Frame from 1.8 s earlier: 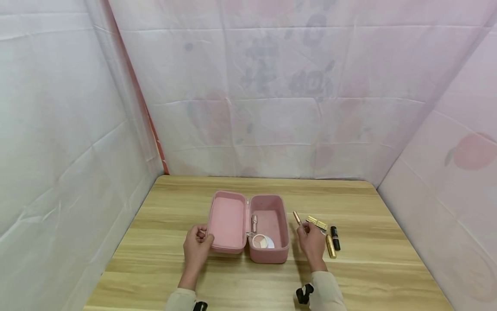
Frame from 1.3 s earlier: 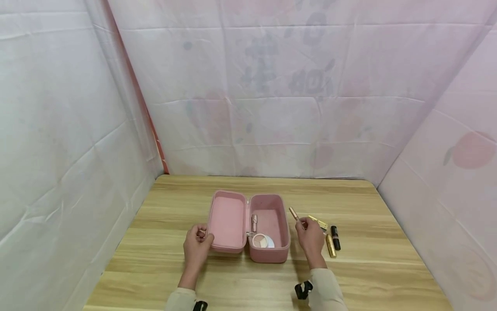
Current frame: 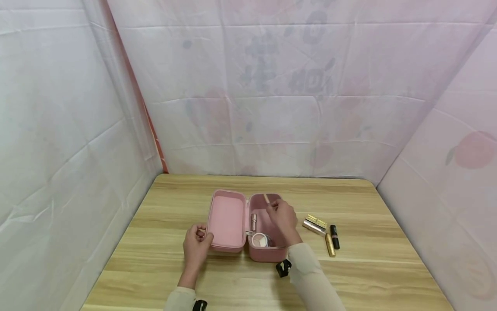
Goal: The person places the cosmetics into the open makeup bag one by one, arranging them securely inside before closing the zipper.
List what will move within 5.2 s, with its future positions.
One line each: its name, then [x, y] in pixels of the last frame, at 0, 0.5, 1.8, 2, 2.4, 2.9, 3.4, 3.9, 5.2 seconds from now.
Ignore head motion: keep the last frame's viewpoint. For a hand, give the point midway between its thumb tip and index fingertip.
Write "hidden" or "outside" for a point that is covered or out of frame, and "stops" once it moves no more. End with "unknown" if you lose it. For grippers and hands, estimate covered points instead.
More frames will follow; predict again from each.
slim rose-gold makeup pencil: [269, 202] [272, 205] [271, 228] stops
right hand: [275, 208] [280, 211] [286, 224] [293, 226] [311, 232] [328, 241] [338, 245] [338, 246] [331, 240]

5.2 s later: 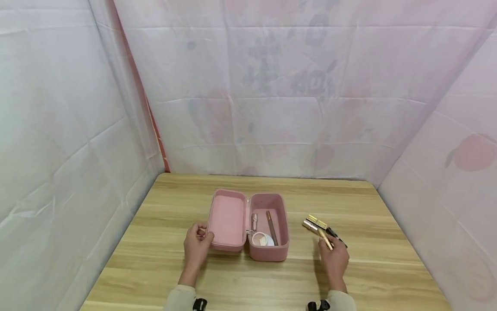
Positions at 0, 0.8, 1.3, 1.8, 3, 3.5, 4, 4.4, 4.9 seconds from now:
gold cosmetic tube: [325, 239] [313, 228] [303, 219] [292, 214] [276, 228] stops
right hand: [331, 240] [319, 229] [308, 220] [296, 213] [286, 212] [284, 217] [293, 223] [304, 227] [313, 233]

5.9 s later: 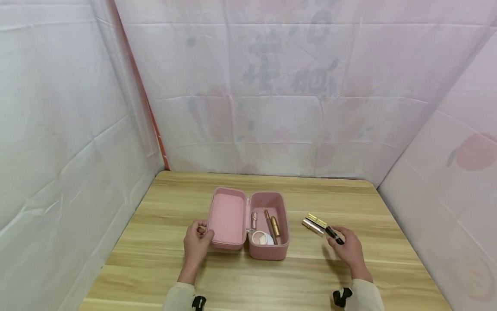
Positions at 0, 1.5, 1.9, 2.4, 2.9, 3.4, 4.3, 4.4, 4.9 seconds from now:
black cosmetic tube: [335, 235] [334, 234] [333, 234] [329, 229] [320, 223] [310, 218] [290, 210] [289, 209] [283, 206]
right hand: [338, 235] [340, 238] [340, 239] [336, 235] [326, 228] [314, 223] [295, 215] [293, 214] [287, 212]

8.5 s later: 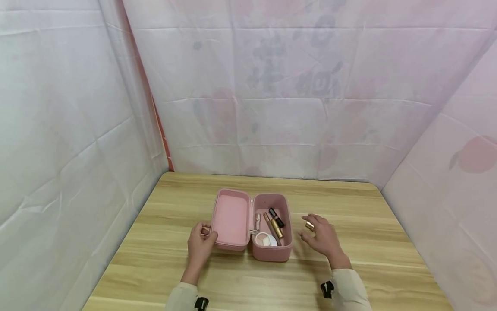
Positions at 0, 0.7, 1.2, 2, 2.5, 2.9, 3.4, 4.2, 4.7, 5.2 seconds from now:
silver lipstick tube: [311, 226] [311, 226] [314, 227] [313, 226] [312, 227] [314, 226] [314, 226] [307, 223] [306, 219] [299, 215]
right hand: [308, 227] [316, 230] [320, 231] [321, 231] [320, 232] [322, 232] [323, 233] [316, 230] [314, 225] [307, 220]

